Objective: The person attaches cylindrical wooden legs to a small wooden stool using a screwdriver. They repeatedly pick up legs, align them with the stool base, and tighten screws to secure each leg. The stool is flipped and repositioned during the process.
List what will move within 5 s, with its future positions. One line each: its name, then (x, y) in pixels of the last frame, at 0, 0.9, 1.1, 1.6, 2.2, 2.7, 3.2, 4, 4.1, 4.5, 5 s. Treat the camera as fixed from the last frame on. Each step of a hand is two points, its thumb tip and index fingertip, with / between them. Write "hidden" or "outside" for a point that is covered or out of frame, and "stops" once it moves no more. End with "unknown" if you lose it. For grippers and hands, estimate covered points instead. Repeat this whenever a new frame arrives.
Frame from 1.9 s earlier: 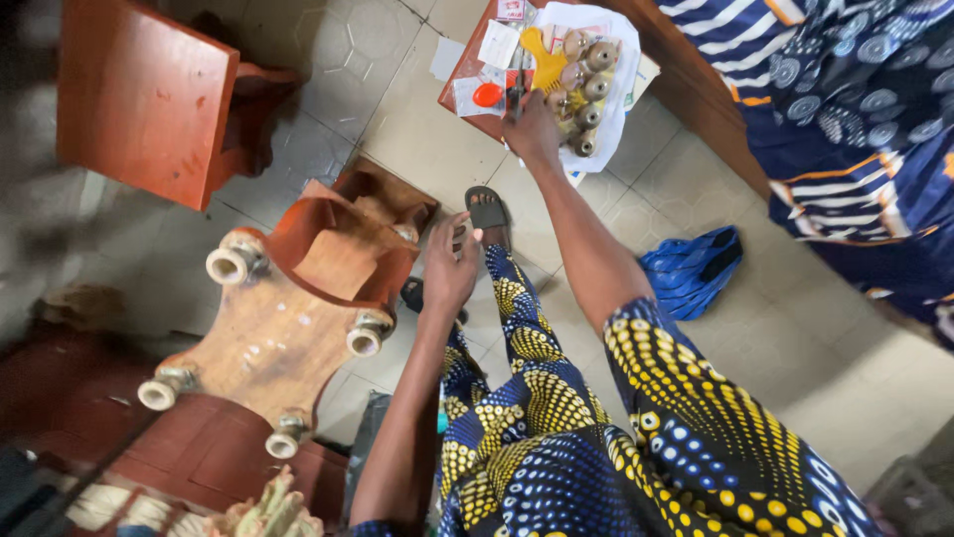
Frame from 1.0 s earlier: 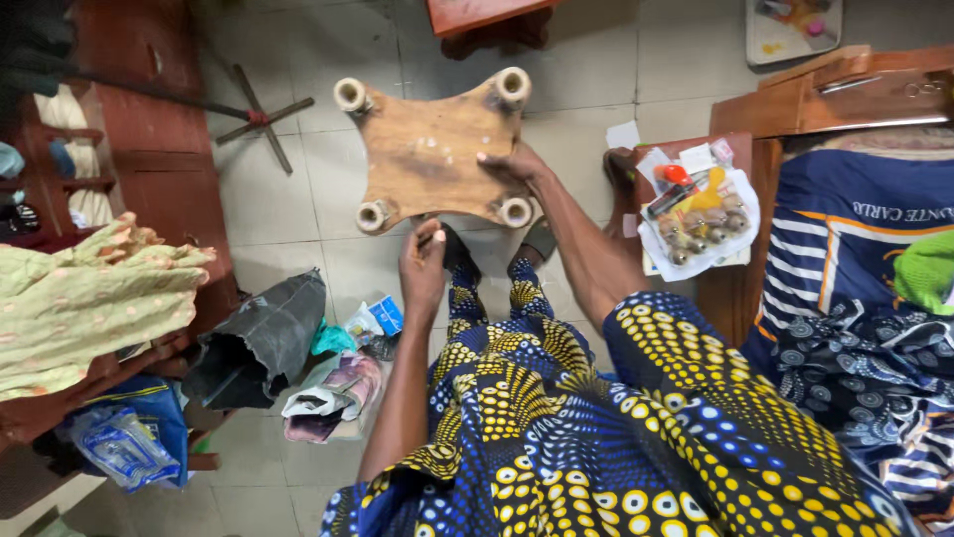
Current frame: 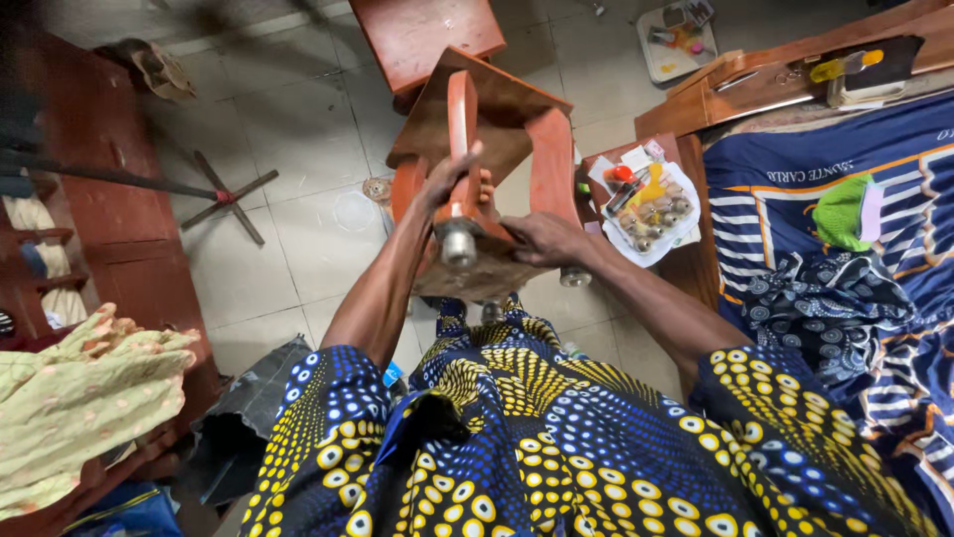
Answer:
wooden stool with round metal feet: (480, 179) (335, 133) (275, 125) (154, 89) (100, 1) (157, 14) (180, 15) (235, 17) stops
left hand: (474, 149)/(488, 175) (415, 241)/(381, 212) (269, 255)/(287, 217) (147, 149)/(150, 131) (142, 126)/(127, 127) (188, 101)/(182, 94) (215, 142)/(213, 137) (325, 195)/(324, 191) (337, 198)/(335, 197) (368, 198)/(369, 200) (348, 188)/(354, 192)
right hand: (515, 262)/(508, 241) (376, 118)/(373, 116) (333, 128)/(334, 123) (228, 102)/(222, 82) (210, 76)/(221, 59) (238, 84)/(238, 84) (268, 87)/(270, 85) (368, 138)/(373, 134) (409, 143)/(422, 135) (438, 161)/(458, 155) (437, 160)/(448, 162)

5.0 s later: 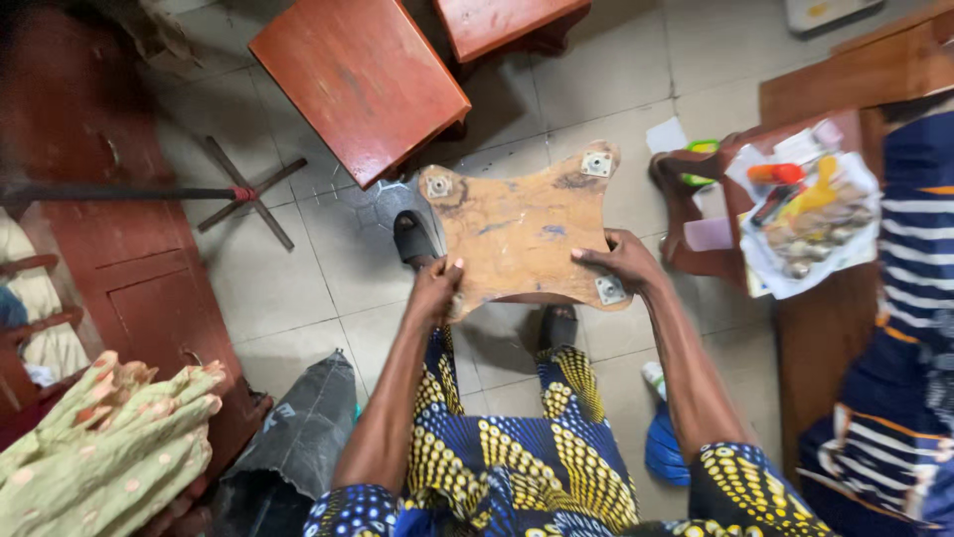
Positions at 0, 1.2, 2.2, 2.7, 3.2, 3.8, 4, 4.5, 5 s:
wooden stool with bare mounting plates: (517, 234) (342, 119) (364, 127) (396, 140) (431, 159) (512, 188) stops
wide-rimmed cup-shaped leg piece: hidden hidden hidden hidden hidden hidden hidden (883, 359) (884, 325)
left hand: (465, 264)/(469, 266) (229, 54)/(213, 27) (281, 172)/(288, 160) (418, 237)/(414, 229) (509, 242)/(504, 234) (677, 357)/(667, 343) (744, 395)/(732, 384) (826, 387)/(809, 378) (879, 402)/(855, 391)
right hand: (577, 257)/(582, 249) (350, 196)/(350, 194) (398, 171)/(388, 164) (454, 162)/(440, 163) (561, 224)/(551, 218) (708, 371)/(692, 357) (782, 412)/(762, 395) (841, 374)/(842, 375) (852, 316)/(873, 328)

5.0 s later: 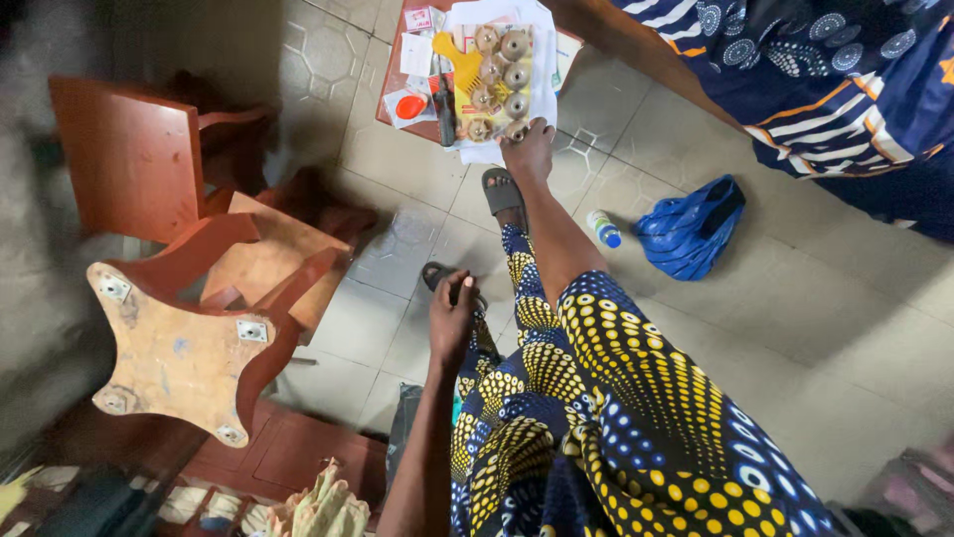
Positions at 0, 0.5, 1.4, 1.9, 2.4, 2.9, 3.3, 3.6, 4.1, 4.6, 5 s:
wide-rimmed cup-shaped leg piece: (516, 131) (499, 233) (423, 291) (387, 372) (278, 448) (182, 423) (195, 414) stops
tapered metal leg piece: (480, 130) (480, 130) (449, 149) (413, 297) (271, 442) (196, 488) (188, 495) (152, 498) (144, 482) (141, 470) (154, 439)
left hand: (469, 281)/(468, 275) (483, 219)/(488, 213) (420, 275)/(422, 266) (377, 357)/(385, 338) (259, 453)/(252, 433) (202, 417)/(160, 422) (147, 505)/(147, 483) (139, 525)/(139, 500) (142, 487)/(142, 470) (208, 452)/(202, 451) (169, 417)/(189, 410)
right hand: (501, 141)/(533, 125) (495, 242)/(506, 217) (451, 160)/(451, 141) (404, 333)/(408, 300) (274, 488)/(263, 454) (193, 535)/(186, 509) outside/(177, 518) outside outside (127, 507)/(116, 486) (134, 484)/(134, 452)

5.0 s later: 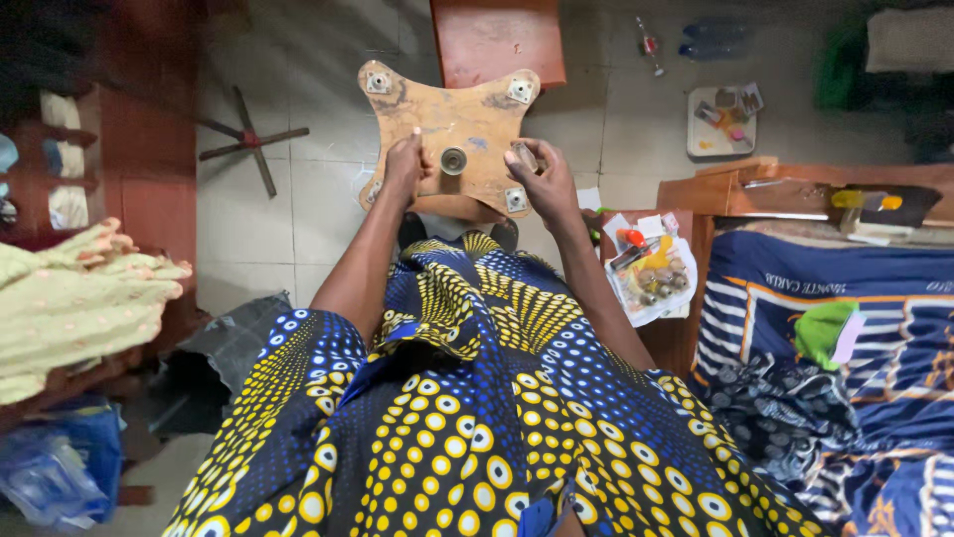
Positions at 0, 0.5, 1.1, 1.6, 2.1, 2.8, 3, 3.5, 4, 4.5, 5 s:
wide-rimmed cup-shaped leg piece: (453, 161) (465, 168) (478, 152) (500, 123) (514, 130) (502, 142) (500, 147) (518, 136) (516, 143) (517, 142) (523, 157)
tapered metal leg piece: (522, 158) (505, 180) (484, 159) (490, 138) (523, 137) (522, 145) (518, 150) (518, 159) (516, 164) (515, 166) hidden
left hand: (416, 133)/(425, 149) (457, 183)/(461, 151) (468, 167)/(475, 133) (497, 143)/(492, 106) (484, 140)/(488, 127) (493, 168)/(493, 114) (487, 172)/(499, 116) (463, 140)/(465, 118) (466, 143)/(459, 143) (524, 156)/(508, 130) (513, 188)/(519, 127)
right hand: (508, 157)/(512, 145) (495, 175)/(504, 169) (460, 168)/(474, 132) (481, 143)/(501, 96) (491, 155)/(514, 101) (504, 168)/(506, 120) (506, 166)/(499, 126) (540, 157)/(521, 117) (535, 161)/(519, 124) (531, 162)/(517, 124) (544, 182)/(521, 128)

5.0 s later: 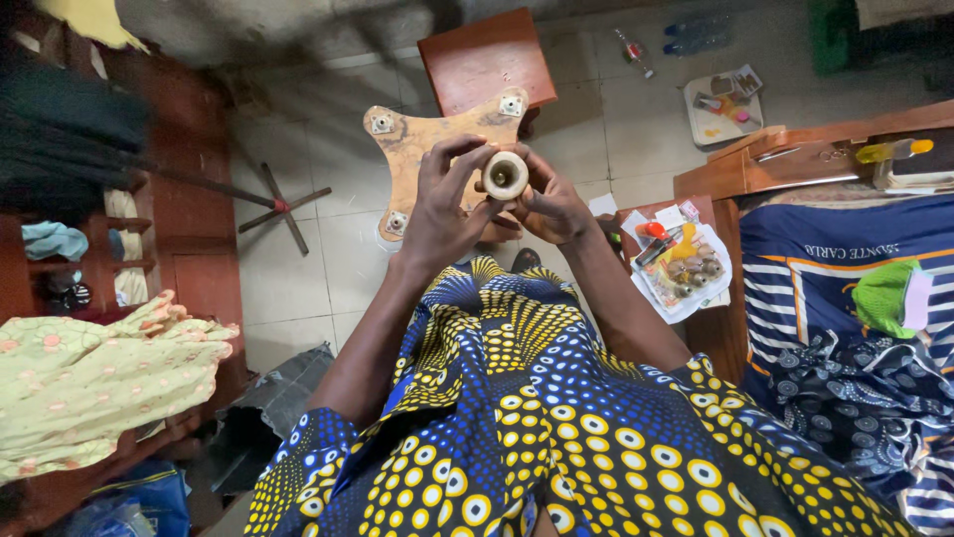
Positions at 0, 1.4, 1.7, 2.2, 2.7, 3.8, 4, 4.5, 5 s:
wide-rimmed cup-shaped leg piece: (505, 175) (509, 184) (505, 185) (554, 210) (728, 292) (791, 267) (785, 268) (746, 247) (607, 226)
black-handled screwdriver: (653, 251) (653, 251) (653, 251) (653, 251) (653, 251) (704, 266) (703, 258) (729, 268) (688, 221)
left hand: (500, 205)/(494, 147) (484, 182)/(499, 179) (484, 185)/(498, 186) (529, 199)/(533, 215) (717, 307)/(736, 277) (792, 280)/(792, 254) (789, 283)/(787, 257) (751, 264)/(745, 235) (615, 239)/(601, 215)
right hand: (529, 194)/(500, 148) (522, 182)/(513, 164) (514, 178)/(506, 164) (561, 209)/(560, 193) (733, 293)/(744, 285) (733, 257)/(745, 259) (725, 250)/(739, 260) (767, 266)/(765, 268) (735, 248)/(739, 219)

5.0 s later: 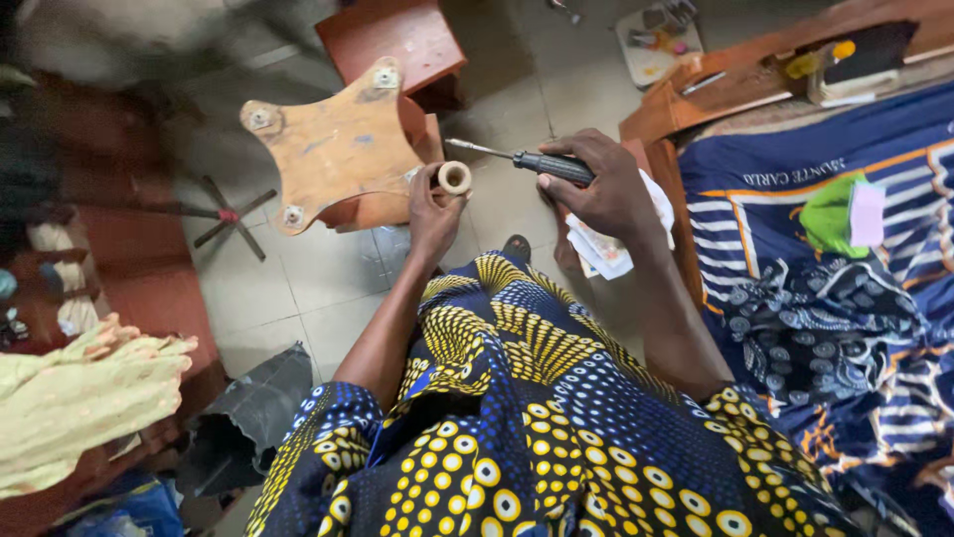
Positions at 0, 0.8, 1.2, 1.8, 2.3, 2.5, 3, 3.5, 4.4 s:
wide-rimmed cup-shaped leg piece: (453, 179) (451, 183) (459, 188) (469, 181) (479, 171) (479, 173) (480, 177) (475, 181) (494, 185)
black-handled screwdriver: (534, 161) (514, 206) (512, 211) (486, 183) (486, 164) (486, 166) (486, 169) (490, 170) (498, 170)
left hand: (465, 192)/(444, 167) (460, 202)/(438, 173) (466, 205)/(448, 176) (474, 200)/(459, 171) (484, 186)/(472, 163) (484, 189)/(472, 165) (481, 193)/(472, 166) (491, 183)/(476, 162) (491, 175)/(485, 147)
right hand: (544, 185)/(546, 151) (522, 194)/(519, 170) (523, 199)/(519, 175) (479, 180)/(480, 149) (496, 163)/(477, 133) (493, 168)/(479, 137) (485, 175)/(495, 158) (464, 174)/(507, 163) (489, 165)/(488, 144)

